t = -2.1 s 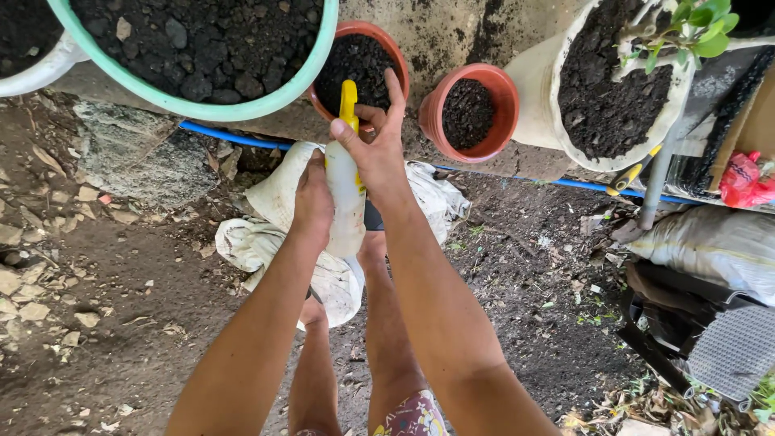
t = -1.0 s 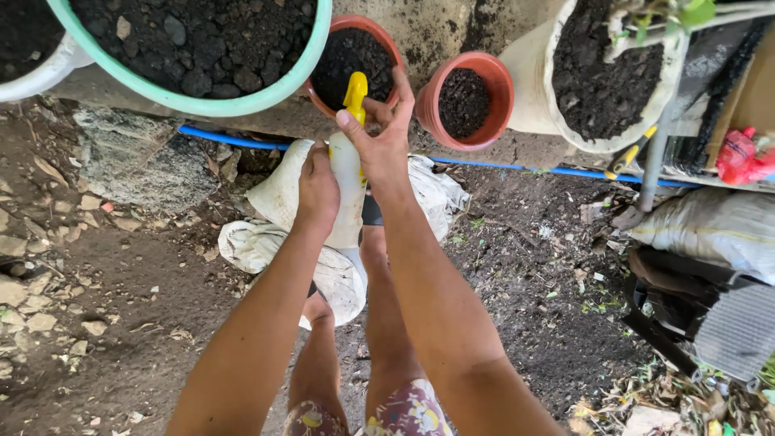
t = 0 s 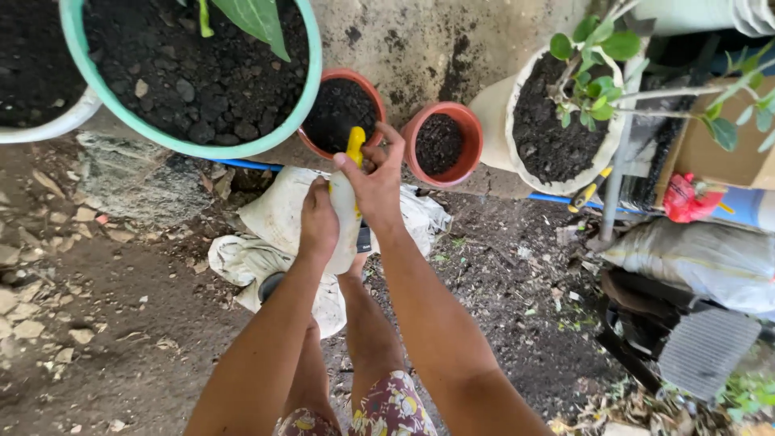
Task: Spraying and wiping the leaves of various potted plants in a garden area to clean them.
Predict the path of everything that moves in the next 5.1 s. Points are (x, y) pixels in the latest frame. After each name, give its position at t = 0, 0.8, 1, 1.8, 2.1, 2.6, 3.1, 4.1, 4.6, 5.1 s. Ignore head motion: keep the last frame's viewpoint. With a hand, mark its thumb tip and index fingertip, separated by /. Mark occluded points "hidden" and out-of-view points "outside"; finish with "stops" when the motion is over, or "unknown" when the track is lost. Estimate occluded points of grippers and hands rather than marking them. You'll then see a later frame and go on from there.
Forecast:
translucent spray bottle with yellow trigger: (345, 206) (262, 177) (237, 161) (251, 166) (256, 150) (264, 148) (281, 142) (312, 116) (336, 95) (359, 51)
left hand: (318, 181)/(336, 184) (218, 164)/(235, 156) (187, 145)/(208, 146) (272, 181)/(256, 163) (283, 178)/(266, 153) (281, 164)/(271, 141) (299, 163)/(289, 134) (334, 153)/(317, 106) (359, 143)/(339, 89) (257, 15)/(268, 14)
right hand: (338, 159)/(382, 123) (219, 142)/(239, 113) (185, 109)/(207, 91) (205, 102)/(230, 91) (213, 93)/(237, 86) (222, 72)/(254, 76) (251, 69)/(281, 69) (321, 42)/(333, 43) (349, 8)/outside outside

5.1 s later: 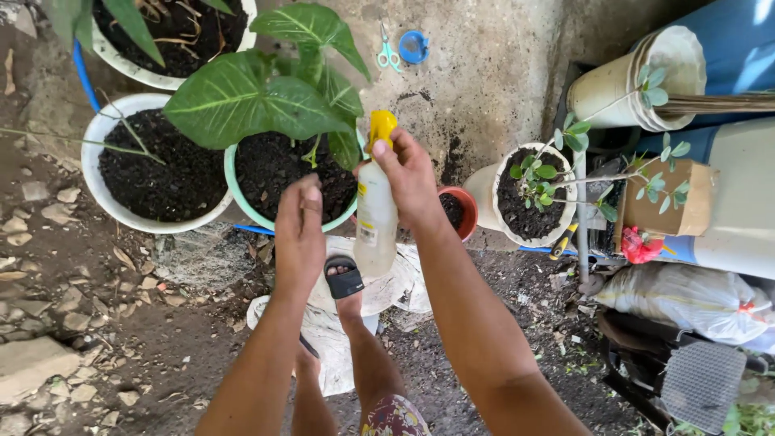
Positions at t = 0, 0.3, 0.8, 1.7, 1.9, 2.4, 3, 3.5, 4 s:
translucent spray bottle with yellow trigger: (377, 203) (373, 224) (328, 251) (283, 255) (283, 259) (301, 254) (285, 265) (281, 274) (361, 256)
left hand: (316, 192)/(319, 182) (276, 180)/(290, 168) (184, 156)/(211, 139) (185, 119)/(238, 100) (185, 132)/(222, 96) (172, 146)/(216, 116) (178, 147)/(221, 119) (162, 152)/(213, 119) (312, 171)/(306, 156)
right hand: (376, 145)/(374, 135) (355, 179)/(373, 126) (300, 199)/(335, 136) (250, 198)/(293, 119) (247, 209)/(286, 126) (281, 192)/(335, 117) (251, 209)/(299, 123) (245, 227)/(282, 136) (354, 202)/(393, 146)

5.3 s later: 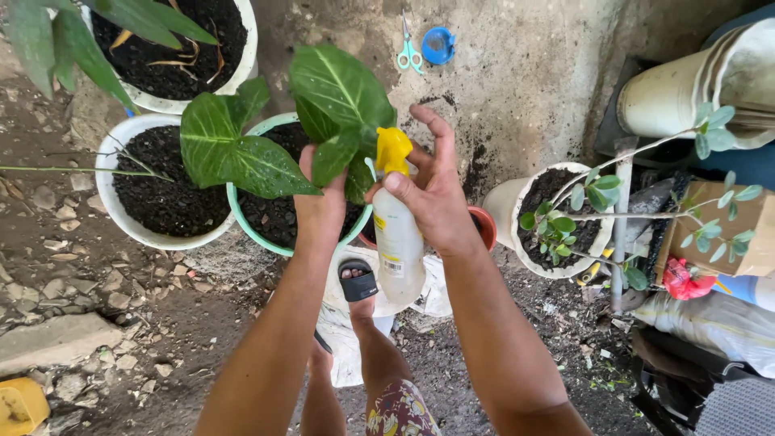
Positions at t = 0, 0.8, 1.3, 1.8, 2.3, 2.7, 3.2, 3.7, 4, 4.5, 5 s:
translucent spray bottle with yellow trigger: (397, 224) (411, 269) (413, 282) (428, 266) (434, 268) (441, 258) (432, 295) (427, 299) (421, 306) (392, 299) (388, 313)
left hand: (342, 159)/(336, 148) (382, 172)/(368, 150) (366, 183)/(358, 144) (345, 154)/(376, 163) (388, 172)/(398, 172) (393, 178)/(403, 176) (401, 192)/(404, 177) (352, 179)/(342, 159) (349, 182)/(334, 164) (347, 190)/(358, 182) (303, 160)/(325, 145)
right hand: (386, 181)/(420, 109) (397, 227)/(424, 128) (394, 237)/(425, 146) (422, 215)/(455, 131) (429, 224)/(459, 135) (452, 212)/(490, 135) (435, 248)/(455, 191) (425, 244)/(452, 197) (415, 258)/(445, 191) (381, 260)/(410, 174) (379, 270)/(401, 207)

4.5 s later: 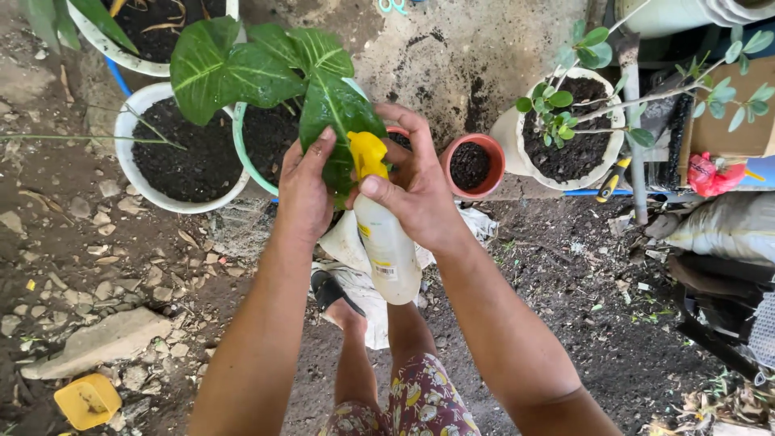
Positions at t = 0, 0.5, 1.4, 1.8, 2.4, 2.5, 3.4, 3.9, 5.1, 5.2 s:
translucent spray bottle with yellow trigger: (383, 229) (385, 249) (370, 180) (358, 183) (342, 183) (342, 182) (347, 190) (361, 200) (432, 287) (433, 277)
left hand: (329, 135)/(340, 128) (279, 107)/(301, 93) (219, 3)/outside (235, 91)/(253, 64) (242, 115)/(256, 88) (263, 121)/(263, 102) (246, 78)/(252, 76) (281, 85)/(282, 78) (381, 199)/(393, 179) (383, 201)/(395, 181)
right hand: (362, 186)/(386, 103) (368, 204)/(385, 144) (355, 123)/(383, 60) (336, 129)/(355, 76) (318, 125)/(337, 78) (318, 128)/(336, 81) (321, 143)/(333, 93) (345, 154)/(355, 109) (417, 242)/(436, 215) (426, 230)/(448, 204)

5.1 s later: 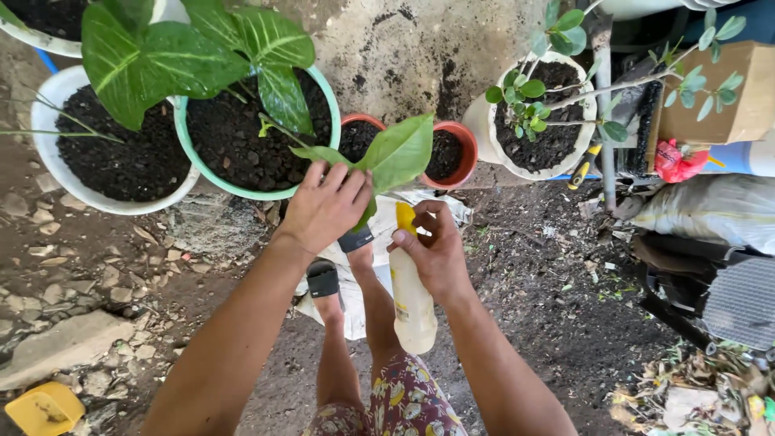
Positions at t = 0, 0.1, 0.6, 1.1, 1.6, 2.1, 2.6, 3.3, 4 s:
translucent spray bottle with yellow trigger: (411, 285) (411, 275) (404, 278) (348, 232) (337, 218) (312, 211) (293, 203) (429, 237) (502, 229)
left hand: (353, 194)/(365, 172) (355, 196)/(367, 174) (361, 195)/(374, 172) (263, 87)/(242, 66) (268, 122)/(244, 98) (258, 146)/(248, 130) (267, 204)/(298, 189) (396, 213)/(404, 212) (455, 138)/(459, 129)
right hand: (393, 239)/(413, 209) (402, 226)/(424, 197) (384, 231)/(408, 182) (330, 178)/(355, 126) (312, 161)/(332, 112) (283, 155)/(310, 94) (246, 150)/(268, 93) (426, 223)/(445, 175) (488, 209)/(502, 168)

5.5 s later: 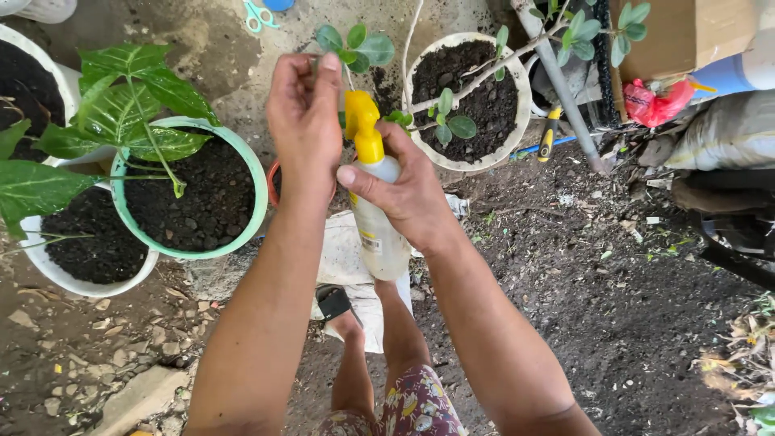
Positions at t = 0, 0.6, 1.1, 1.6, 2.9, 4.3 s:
translucent spray bottle with yellow trigger: (377, 200) (371, 190) (375, 198) (354, 196) (412, 180) (553, 219)
left hand: (328, 60)/(329, 74) (345, 66)/(345, 65) (342, 75)/(341, 52) (311, 43)/(310, 50) (413, 12)/outside (522, 45)/(530, 21)
right hand: (343, 177)/(357, 135) (338, 167)/(356, 121) (364, 142)/(363, 116) (323, 130)/(328, 110) (384, 134)/(404, 89) (531, 177)/(537, 137)

